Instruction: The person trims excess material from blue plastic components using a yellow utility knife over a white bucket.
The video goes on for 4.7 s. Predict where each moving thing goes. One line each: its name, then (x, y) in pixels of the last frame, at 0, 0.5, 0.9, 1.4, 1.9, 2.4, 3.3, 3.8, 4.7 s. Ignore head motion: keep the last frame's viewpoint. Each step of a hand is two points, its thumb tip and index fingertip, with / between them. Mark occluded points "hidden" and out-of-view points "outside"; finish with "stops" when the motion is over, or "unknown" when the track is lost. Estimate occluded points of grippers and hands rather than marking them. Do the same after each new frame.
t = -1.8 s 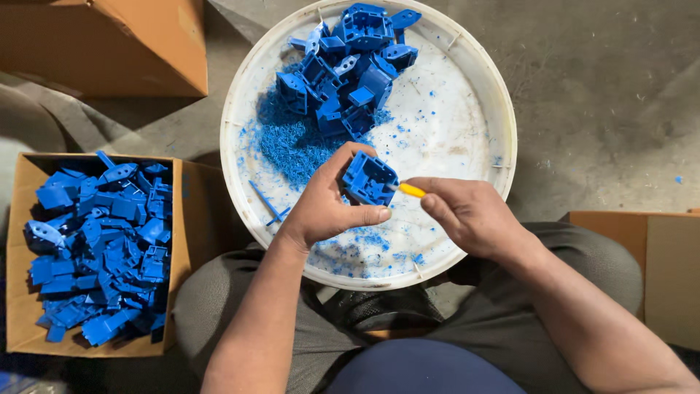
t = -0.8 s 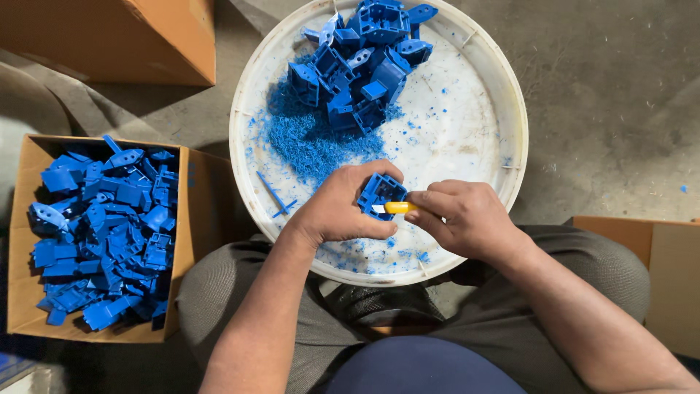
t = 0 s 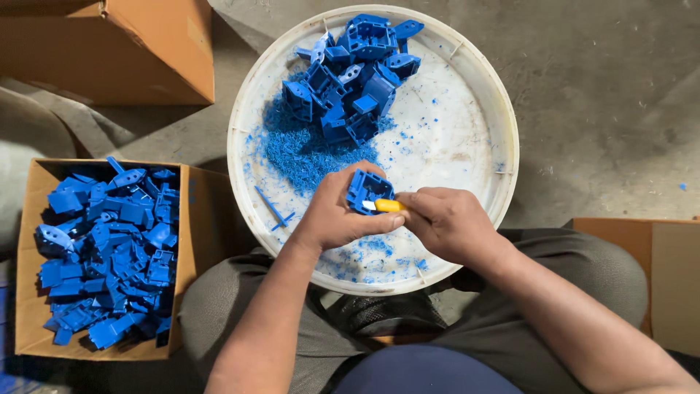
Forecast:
yellow utility knife: (389, 206) (393, 199) (395, 192) (402, 196) (400, 196) (405, 192) (397, 193) stops
left hand: (401, 221)/(386, 193) (410, 213)/(386, 184) (417, 204)/(384, 178) (407, 216)/(386, 176) (409, 217)/(390, 177) (392, 203)/(379, 170) (395, 207)/(384, 175) (414, 201)/(381, 172) (418, 206)/(386, 175)
right hand: (402, 214)/(400, 198) (405, 212)/(401, 193) (406, 206)/(399, 190) (411, 206)/(406, 194) (410, 206)/(406, 192) (413, 197)/(410, 191) (406, 203)/(399, 187) (407, 200)/(398, 185) (411, 197)/(404, 198)

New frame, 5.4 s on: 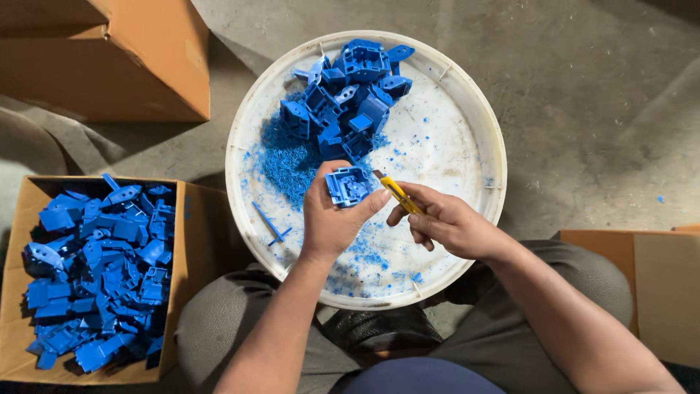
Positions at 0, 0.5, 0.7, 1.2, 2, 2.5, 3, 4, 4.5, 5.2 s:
blue plastic housing: (349, 187) (359, 190) (367, 196) (375, 203) (368, 198) (376, 201) (368, 197) stops
left hand: (385, 194)/(359, 175) (395, 199)/(367, 174) (404, 207)/(370, 176) (410, 214)/(378, 182) (404, 210)/(379, 183) (411, 213)/(379, 184) (405, 212)/(378, 182) (406, 218)/(379, 184) stops
right hand: (413, 221)/(391, 185) (406, 207)/(389, 197) (403, 207)/(392, 198) (400, 208)/(390, 202) (398, 209)/(387, 204) (401, 213)/(393, 198) (402, 203)/(397, 189) (402, 215)/(394, 192) stops

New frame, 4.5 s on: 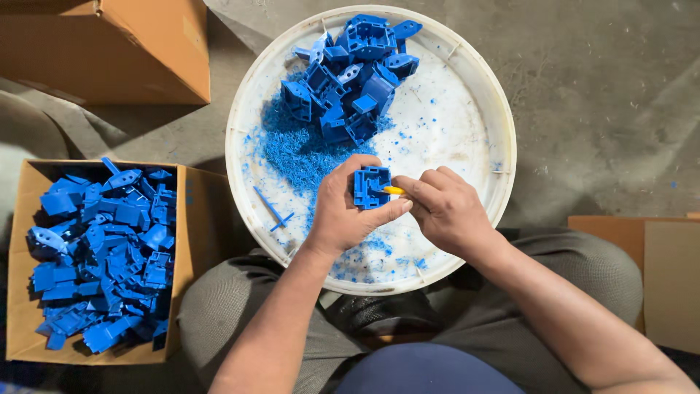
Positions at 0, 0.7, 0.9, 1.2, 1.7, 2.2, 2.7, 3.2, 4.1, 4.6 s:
blue plastic housing: (372, 187) (371, 189) (372, 189) (373, 193) (369, 195) (367, 194) (372, 201) stops
yellow utility knife: (394, 190) (396, 190) (396, 190) (395, 193) (389, 203) (398, 200) (392, 208) stops
left hand: (408, 207)/(384, 174) (406, 207)/(385, 175) (406, 207)/(384, 175) (404, 209)/(381, 172) (392, 218)/(383, 180) (388, 219)/(383, 182) (391, 229)/(389, 188) (393, 227)/(388, 186) (395, 224)/(387, 184) (396, 227)/(393, 186)
right hand: (407, 204)/(397, 182) (408, 202)/(398, 180) (407, 202)/(398, 181) (404, 203)/(397, 187) (399, 212)/(393, 197) (401, 211)/(397, 194) (397, 216)/(398, 199) (399, 218)/(400, 201) (405, 216)/(403, 204) (399, 216)/(401, 198)

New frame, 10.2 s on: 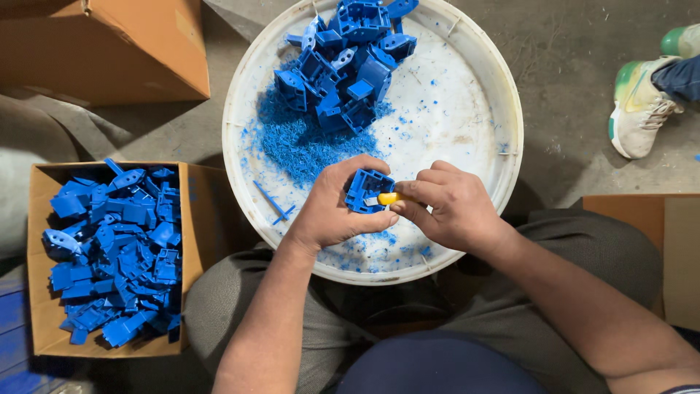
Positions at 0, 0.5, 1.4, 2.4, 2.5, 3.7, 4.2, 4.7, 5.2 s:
yellow utility knife: (387, 198) (390, 188) (390, 198) (399, 191) (398, 191) (404, 195) (393, 202) stops
left hand: (393, 220)/(387, 179) (400, 208)/(385, 170) (394, 219)/(387, 178) (402, 213)/(388, 169) (403, 212)/(388, 169) (402, 222)/(392, 174) (400, 221)/(392, 178) stops
right hand: (397, 210)/(398, 192) (401, 198)/(397, 185) (396, 207)/(400, 198) (402, 196)/(407, 196) (402, 198)/(404, 196) (406, 204)/(410, 191) stops

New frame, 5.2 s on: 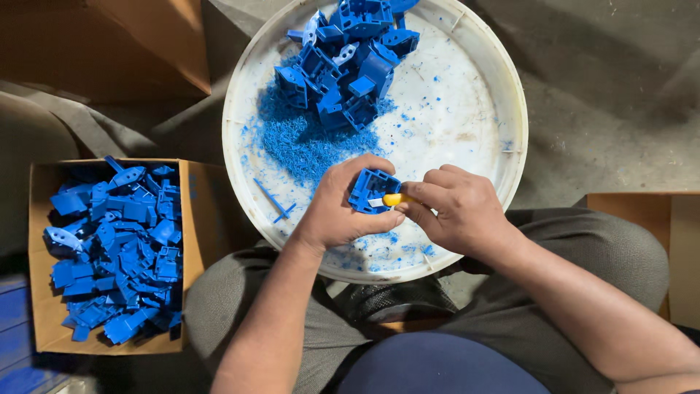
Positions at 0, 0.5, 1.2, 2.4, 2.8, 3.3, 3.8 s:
blue plastic housing: (374, 192) (374, 187) (379, 193) (371, 175) (373, 179) (397, 174) (393, 184)
yellow utility knife: (393, 199) (398, 194) (398, 191) (413, 173) (406, 165) (431, 150) (413, 151)
left hand: (398, 217)/(390, 178) (402, 215)/(391, 173) (407, 219)/(394, 175) (415, 200)/(371, 159) (417, 199)/(370, 164) (406, 195)/(388, 164) (407, 192)/(397, 165)
right hand: (404, 207)/(404, 191) (405, 205)/(407, 188) (406, 199)/(410, 193) (426, 179)/(419, 171) (418, 176)/(414, 166) (413, 168)/(410, 162) (416, 166)/(404, 158)

